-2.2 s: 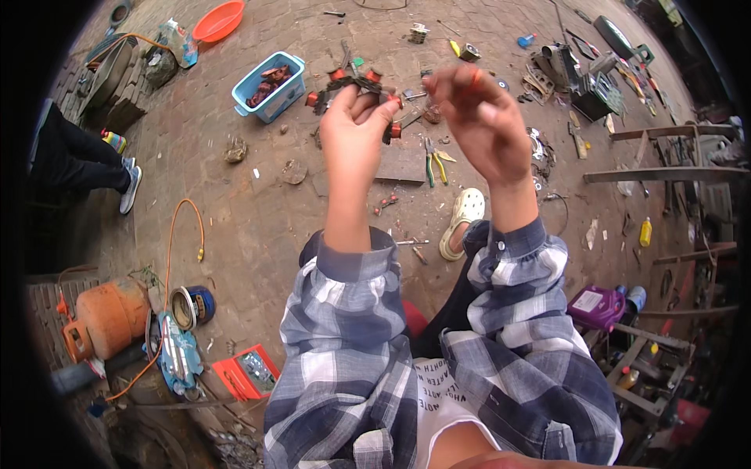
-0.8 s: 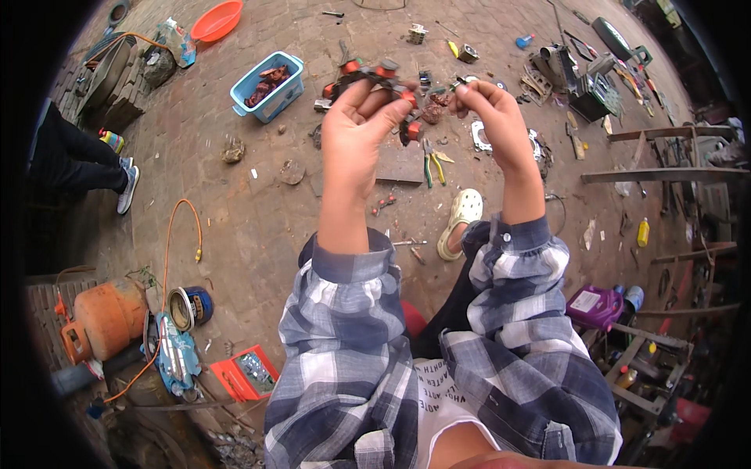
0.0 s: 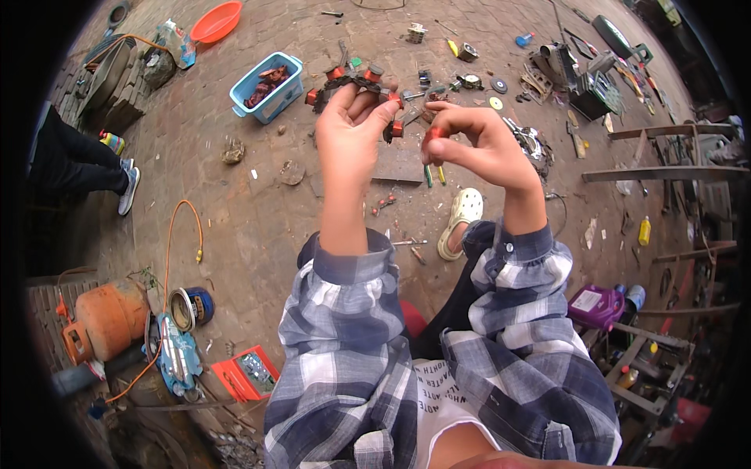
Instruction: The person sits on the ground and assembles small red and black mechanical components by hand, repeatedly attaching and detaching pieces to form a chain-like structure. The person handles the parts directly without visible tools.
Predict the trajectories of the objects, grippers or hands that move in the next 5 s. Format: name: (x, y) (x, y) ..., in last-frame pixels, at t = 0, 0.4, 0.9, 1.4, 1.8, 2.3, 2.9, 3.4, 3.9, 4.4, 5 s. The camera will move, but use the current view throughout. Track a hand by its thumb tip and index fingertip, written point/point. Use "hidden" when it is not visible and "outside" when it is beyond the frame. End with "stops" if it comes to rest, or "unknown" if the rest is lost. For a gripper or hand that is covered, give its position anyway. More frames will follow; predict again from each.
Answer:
black stator segment with red copper coils: (367, 83) (375, 79) (377, 77) (375, 84) (365, 79) (382, 80) (398, 79) (396, 87) (361, 78) (402, 96) (375, 87)
small coil of red copper wire: (434, 135) (420, 89) (456, 90) (479, 94) (431, 110) (423, 90) (463, 88) (484, 83) (507, 89) (513, 57) (497, 57)
left hand: (398, 104)/(385, 80) (405, 103)/(392, 78) (404, 101)/(393, 75) (405, 106)/(393, 89) (398, 100)/(383, 76) (409, 105)/(397, 91) (420, 106)/(409, 86) (414, 117)/(403, 96) (388, 91)/(375, 75) (413, 124)/(401, 101) (399, 108)/(386, 93)
right hand: (433, 143)/(432, 138) (420, 121)/(417, 92) (448, 97)/(454, 95) (493, 103)/(474, 100) (431, 108)/(441, 114) (437, 100)/(421, 90) (477, 75)/(465, 94) (504, 75)/(492, 89) (526, 81)/(521, 98) (520, 66)/(502, 47) (516, 93)/(479, 54)

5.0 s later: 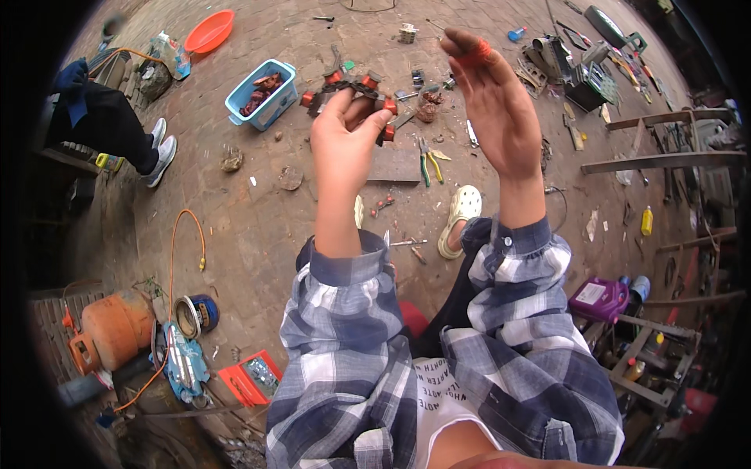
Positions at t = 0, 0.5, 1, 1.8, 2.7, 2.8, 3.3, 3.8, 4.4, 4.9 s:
black stator segment with red copper coils: (363, 90) (362, 86) (369, 83) (347, 82) (366, 85) (377, 88) (365, 81) (369, 78) (366, 90) (393, 97)
small coil of red copper wire: (479, 53) (439, 95) (415, 91) (443, 114) (435, 110) (441, 72) (423, 108) (461, 103) (435, 129) (439, 63)
left hand: (386, 110)/(373, 96) (386, 108)/(374, 93) (396, 108)/(385, 91) (377, 96)/(362, 78) (391, 107)/(379, 88) (399, 111)/(388, 92) (389, 102)/(377, 83) (401, 104)/(390, 80) (382, 97)/(384, 91) (416, 125)/(406, 102)
right hand: (500, 88)/(461, 51) (466, 96)/(436, 112) (419, 109)/(412, 93) (441, 118)/(447, 117) (471, 80)/(433, 114) (491, 66)/(425, 75) (413, 115)/(419, 113) (465, 78)/(471, 108) (432, 125)/(440, 146) (461, 80)/(423, 56)

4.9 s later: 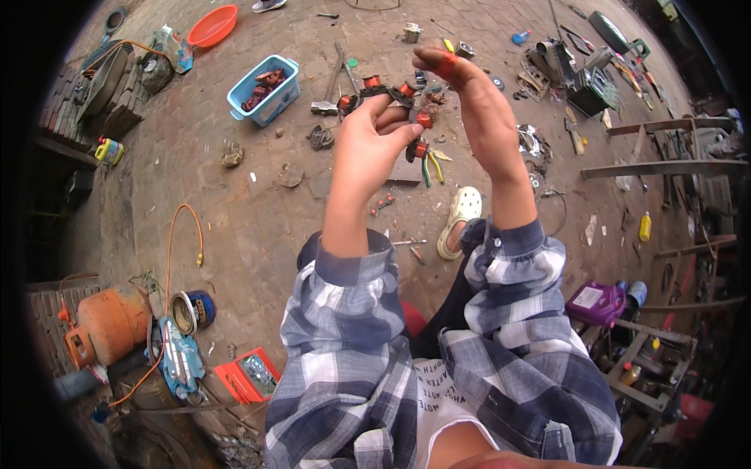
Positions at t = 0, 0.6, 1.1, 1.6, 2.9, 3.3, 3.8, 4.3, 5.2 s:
black stator segment with red copper coils: (398, 96) (362, 81) (378, 82) (342, 82) (476, 207) (462, 314) (639, 450) (423, 415) (314, 383)
small coil of red copper wire: (446, 63) (421, 121) (476, 87) (453, 147) (515, 247) (510, 360) (500, 405) (486, 452) (358, 379)
left hand: (420, 125)/(411, 102) (392, 103)/(379, 91) (405, 107)/(395, 83) (379, 95)/(361, 80) (490, 249)/(484, 217) (481, 377)/(473, 356) outside (459, 447)/(452, 397) (346, 394)/(318, 370)
right hand: (468, 81)/(431, 56) (417, 127)/(421, 128) (486, 69)/(486, 93) (462, 118)/(464, 146) (509, 261)/(515, 246) (497, 381)/(498, 370) outside outside/(485, 451) (354, 380)/(367, 381)

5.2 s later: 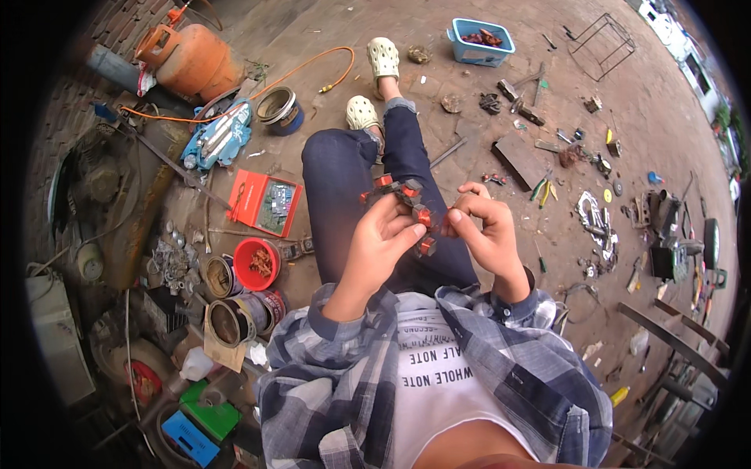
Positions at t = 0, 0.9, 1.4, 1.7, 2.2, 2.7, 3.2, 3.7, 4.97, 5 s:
black stator segment with red copper coils: (405, 196) (405, 160) (350, 143) (392, 158) (442, 169) (470, 170) (433, 148) (410, 142) (406, 143) (404, 143)
small coil of red copper wire: (451, 219) (436, 193) (382, 149) (428, 175) (516, 233) (539, 165) (480, 150) (465, 128) (451, 197) (449, 204)
left hand: (423, 226)/(417, 191) (423, 183)/(417, 159) (367, 169)/(363, 148) (408, 188)/(403, 168) (459, 196)/(452, 173) (482, 198)/(477, 178) (446, 174)/(441, 158) (425, 168)/(421, 150) stops
right hand: (450, 216)/(453, 230) (439, 184)/(446, 206) (383, 141)/(393, 158) (431, 166)/(436, 182) (522, 230)/(521, 244) (531, 200)/(527, 160) (477, 174)/(478, 152) (471, 142)/(455, 126) (451, 208)/(456, 203) (454, 206)/(458, 200)

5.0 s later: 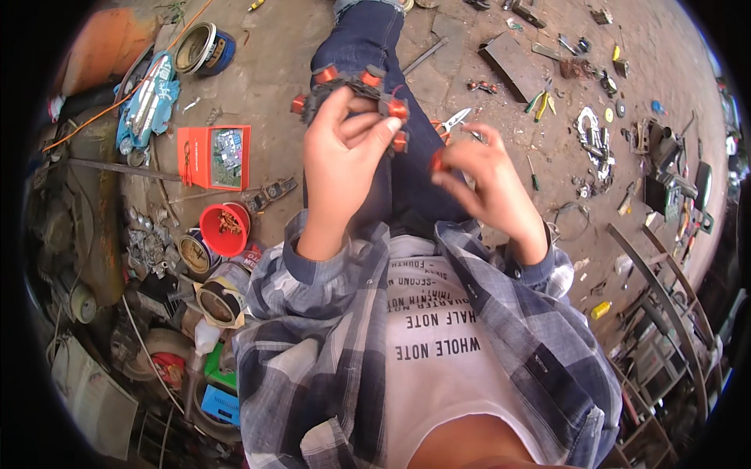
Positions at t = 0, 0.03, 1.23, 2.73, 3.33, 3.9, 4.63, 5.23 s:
black stator segment with red copper coils: (366, 89) (363, 89) (394, 112) (400, 108) (386, 88) (404, 94) stops
small coil of red copper wire: (439, 162) (437, 177) (491, 77) (470, 171) (530, 151) (535, 54) (491, 86) (510, 73)
left hand: (396, 123)/(384, 99) (397, 125)/(383, 100) (411, 150)/(402, 120) (427, 145)/(418, 108) (402, 116)/(399, 81) (430, 136)/(418, 90) (428, 141)/(420, 94) (425, 134)/(410, 105)
right hand: (440, 177)/(447, 171) (444, 178)/(450, 171) (480, 119)/(487, 85) (475, 181)/(474, 180) (554, 154)/(527, 152) (527, 81)/(509, 49) (480, 104)/(488, 100) (501, 105)/(488, 89)

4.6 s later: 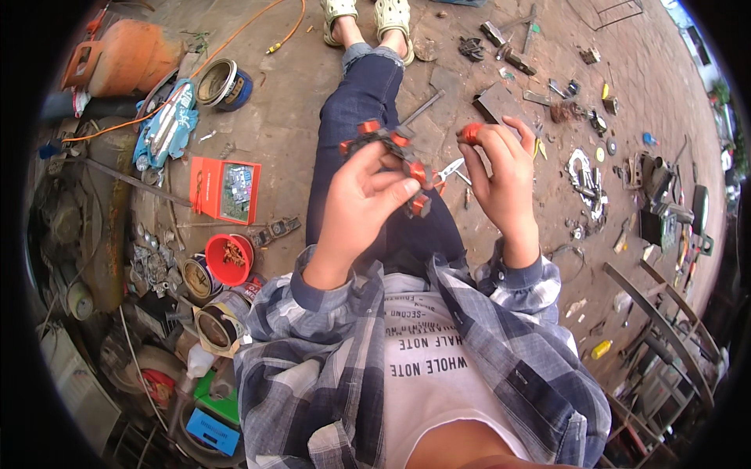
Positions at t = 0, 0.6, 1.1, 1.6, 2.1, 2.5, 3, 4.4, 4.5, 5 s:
black stator segment with red copper coils: (393, 145) (398, 144) (381, 137) (388, 138) (405, 140) (406, 143) (419, 148) (410, 152) stops
small coil of red copper wire: (472, 134) (482, 120) (434, 186) (451, 174) (494, 146) (477, 212) (494, 114) (494, 125) (479, 120) (478, 176)
left hand: (415, 182)/(410, 142) (414, 178)/(402, 152) (406, 170)/(396, 145) (411, 175)/(405, 154) (423, 178)/(417, 135) (410, 158)/(416, 130) (433, 184)/(433, 144) (422, 189)/(416, 151) (424, 195)/(419, 154) (426, 187)/(421, 158)
right hand: (462, 150)/(468, 146) (474, 148)/(464, 136) (430, 203)/(436, 192) (447, 185)/(455, 180) (475, 159)/(485, 160) (463, 221)/(484, 223) (492, 153)/(479, 106) (483, 169)/(474, 128) (468, 157)/(467, 129) (474, 211)/(467, 193)

